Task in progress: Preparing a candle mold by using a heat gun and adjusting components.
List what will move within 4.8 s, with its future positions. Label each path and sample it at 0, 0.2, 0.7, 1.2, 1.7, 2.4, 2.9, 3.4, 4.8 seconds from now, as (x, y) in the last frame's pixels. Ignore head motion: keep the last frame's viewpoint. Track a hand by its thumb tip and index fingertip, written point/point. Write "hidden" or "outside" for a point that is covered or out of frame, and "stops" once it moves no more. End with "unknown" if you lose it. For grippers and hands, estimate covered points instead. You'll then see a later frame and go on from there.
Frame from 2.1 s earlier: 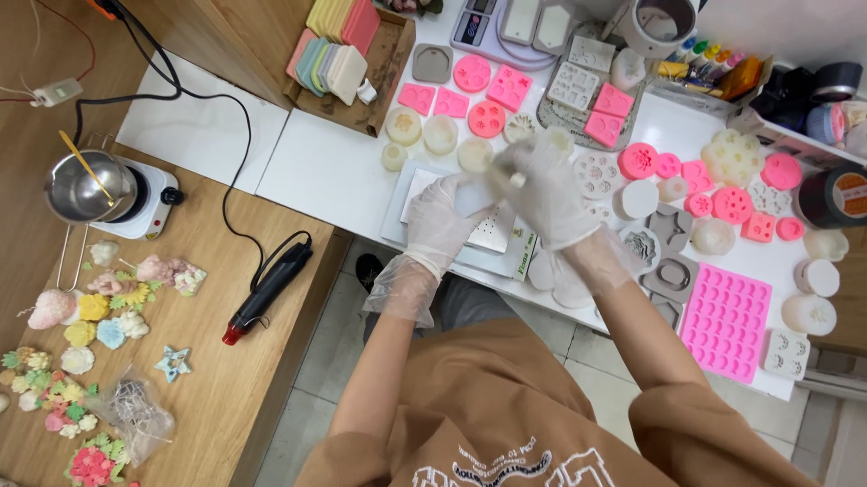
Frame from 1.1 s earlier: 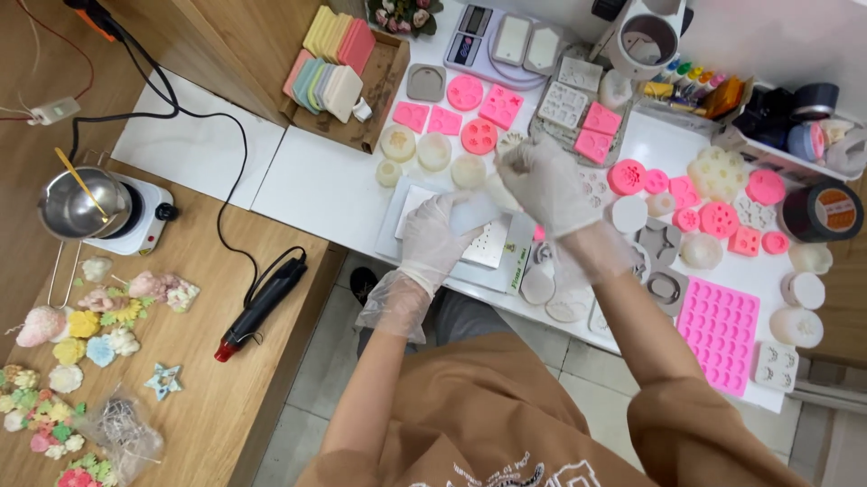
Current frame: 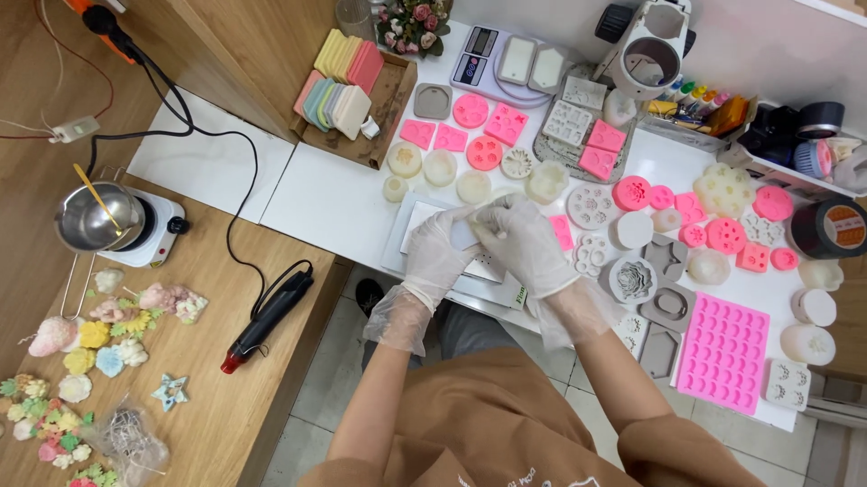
black heat gun with red nozzle: (268, 319) (268, 319) (268, 319) (268, 319) (268, 319) (268, 319) (268, 319) (274, 315) (281, 288)
small crumpled white wipe: (490, 227) (513, 187) (512, 186) (523, 234) (533, 235) (527, 235) (551, 241) (544, 228) (586, 214)
left hand: (489, 244)/(471, 209) (488, 243)/(469, 211) (486, 247)/(462, 212) (469, 256)/(449, 220) (474, 238)/(459, 199) (452, 264)/(424, 197) (256, 373)/(286, 366) (282, 327)/(226, 319) (297, 297)/(269, 289)
right hand: (483, 221)/(489, 216) (497, 195)/(506, 198) (501, 189)/(510, 191) (519, 216)/(521, 226) (533, 220)/(531, 230) (527, 220)/(526, 231) (551, 223)/(549, 231) (585, 211)/(551, 209) (599, 201)/(591, 195)

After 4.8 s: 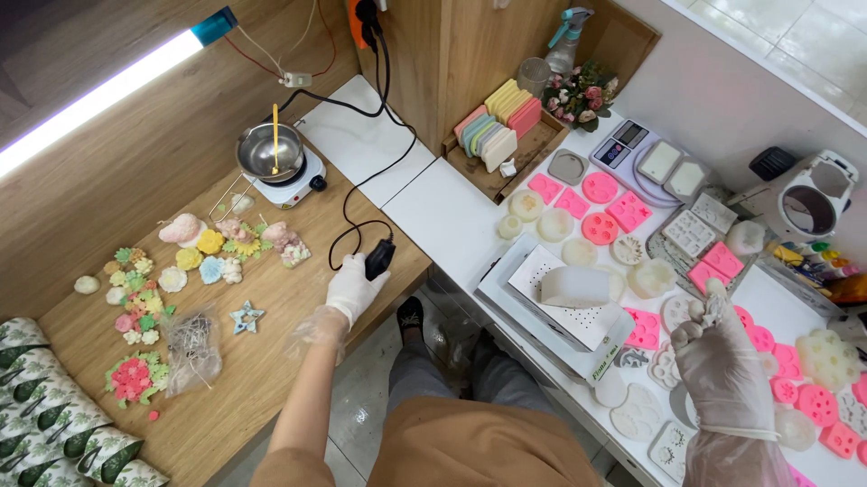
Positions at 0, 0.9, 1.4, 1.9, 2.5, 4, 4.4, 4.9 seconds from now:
black heat gun with red nozzle: (375, 264) (412, 265) (437, 276) (477, 259) (583, 214) (604, 209) (614, 216) (621, 216)
small crumpled white wipe: (702, 311) hidden hidden hidden (683, 448) (664, 395) (654, 386) (654, 386)
left hand: (387, 277)/(365, 260) (456, 266)/(435, 229) (482, 289)/(469, 253) (523, 250)/(496, 211) (657, 203)/(635, 155) (674, 199)/(657, 163) (687, 213)/(673, 177) (693, 210)/(679, 175)

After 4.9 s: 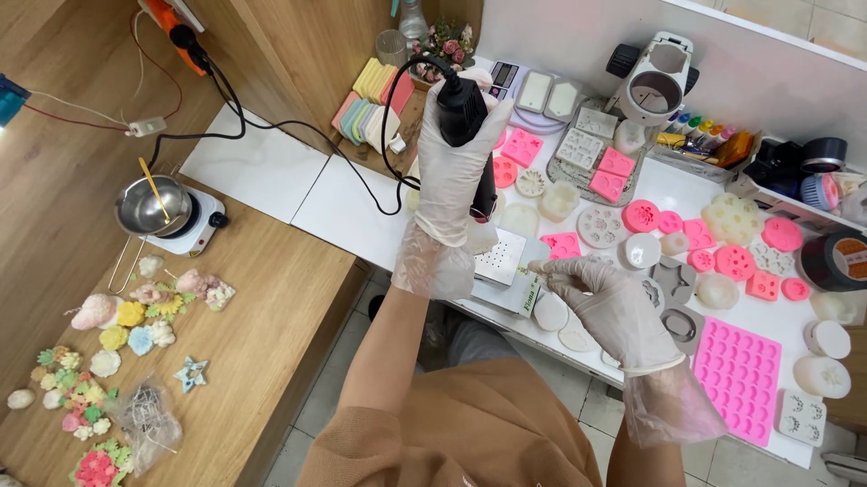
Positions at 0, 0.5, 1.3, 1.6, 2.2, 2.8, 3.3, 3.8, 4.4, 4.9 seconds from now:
black heat gun with red nozzle: (469, 138) (476, 141) (477, 128) (464, 136) (432, 158) (431, 155) (389, 184) (351, 200) (361, 163) (372, 149)
small crumpled white wipe: (555, 279) (567, 270) (612, 219) (576, 207) (572, 159) (563, 86) (550, 130) (562, 226) (605, 219) (610, 227)
left hand: (508, 109)/(486, 83) (516, 119)/(494, 87) (513, 105)/(490, 75) (497, 119)/(469, 98) (452, 148)/(423, 129) (457, 141)/(424, 134) (404, 166)/(376, 153) (349, 169)/(317, 161) (365, 128)/(321, 113) (390, 114)/(345, 103)
right hand: (550, 287)/(541, 269) (559, 277)/(552, 254) (609, 227)/(606, 202) (575, 214)/(570, 196) (575, 159)/(566, 144) (566, 90)/(556, 75) (553, 129)/(543, 113) (568, 229)/(566, 205) (603, 227)/(605, 198) (609, 231)/(612, 206)

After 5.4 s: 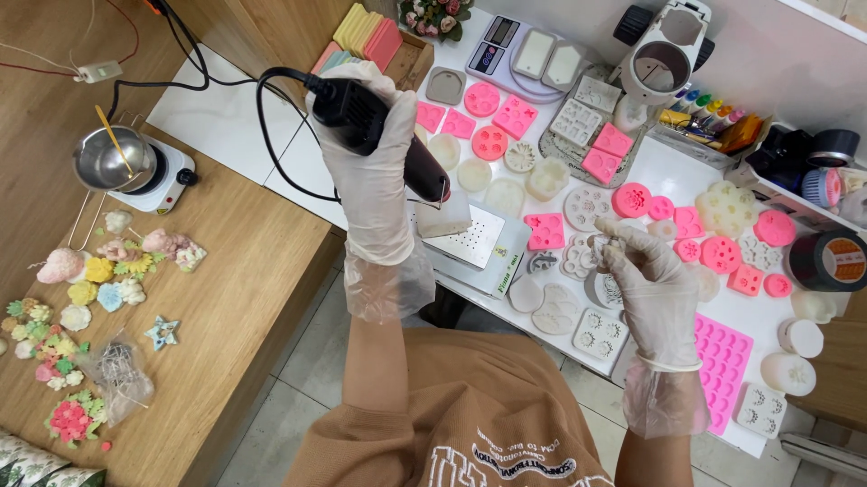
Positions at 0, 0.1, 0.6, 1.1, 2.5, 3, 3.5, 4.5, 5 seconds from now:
black heat gun with red nozzle: (385, 139) (388, 135) (439, 144) (433, 143) (256, 205) (237, 287) (265, 275) (247, 270) (247, 270)
small crumpled white wipe: (608, 248) (608, 248) (611, 251) (571, 246) (563, 255) (538, 238) (530, 239) (481, 210) (498, 206)
left hand: (413, 103)/(365, 85) (422, 100)/(375, 76) (494, 124)/(453, 94) (483, 124)/(443, 88) (276, 192)/(245, 163) (173, 291)/(188, 286) (208, 287)/(220, 298) (478, 237)/(461, 202) (477, 233)/(457, 200)
right hand: (606, 253)/(609, 227) (606, 253)/(608, 227) (608, 255)/(612, 231) (572, 247)/(572, 223) (562, 259)/(561, 236) (541, 242)/(541, 225) (533, 243)/(532, 225) (469, 216)/(468, 206) (484, 208)/(487, 191)

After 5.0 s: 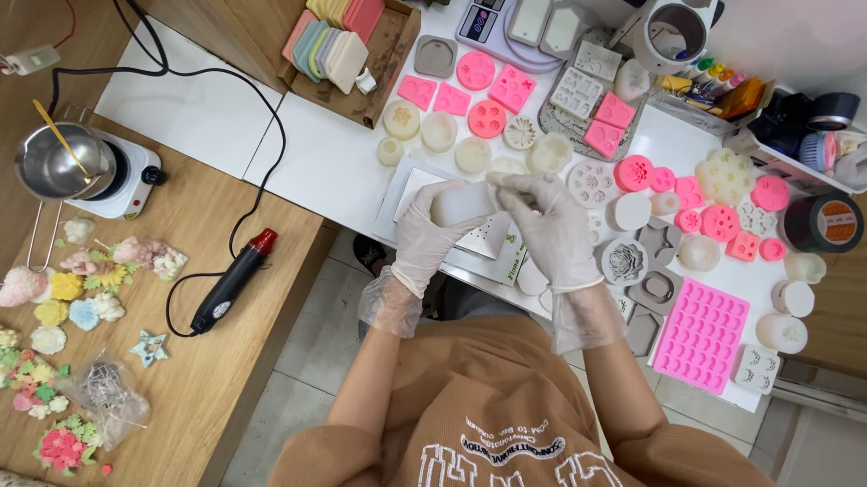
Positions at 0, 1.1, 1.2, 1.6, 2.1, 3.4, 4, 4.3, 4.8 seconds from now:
small crumpled white wipe: (509, 193) (485, 204) (484, 196) (484, 170) (490, 199) (502, 194) (479, 204) (487, 235) (480, 187)
right hand: (494, 197)/(496, 177) (480, 206)/(481, 194) (473, 203)/(473, 189) (475, 177)/(476, 164) (480, 202)/(482, 189) (486, 197)/(491, 185) (470, 208)/(475, 201) (480, 242)/(484, 232) (469, 191)/(469, 178)

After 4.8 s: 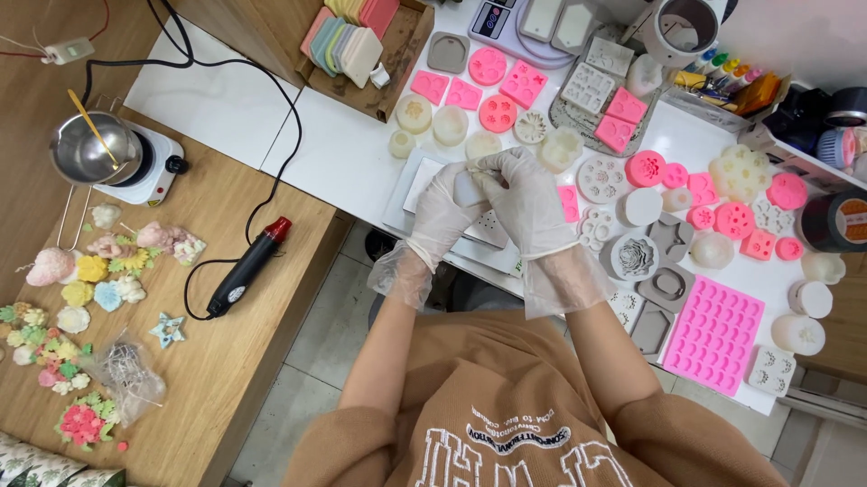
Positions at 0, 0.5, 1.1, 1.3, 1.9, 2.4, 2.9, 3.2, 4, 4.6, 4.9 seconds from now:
translucent white cylindrical silicone mold: (470, 188) (475, 192) (493, 200) (492, 191) (481, 188) stops
small crumpled white wipe: (486, 176) (488, 183) (503, 213) (508, 223) (496, 166) (507, 167) (509, 184) (536, 154) (537, 163) (527, 173) (501, 174)
left hand: (494, 204)/(478, 169) (493, 206)/(482, 175) (500, 219)/(501, 178) (503, 210)/(499, 173) (500, 204)/(488, 170) (500, 206)/(495, 176) (503, 210)/(492, 176) (502, 209)/(491, 171) (502, 206)/(489, 167) (504, 206)/(481, 165) (507, 206)/(489, 168)
right hand: (476, 180)/(476, 168) (475, 187)/(482, 175) (497, 218)/(501, 207) (500, 230)/(504, 219) (485, 169)/(489, 159) (497, 173)/(501, 161) (503, 187)/(506, 177) (523, 163)/(528, 155) (565, 172)/(536, 156) (518, 186)/(520, 173) (499, 186)/(495, 167)

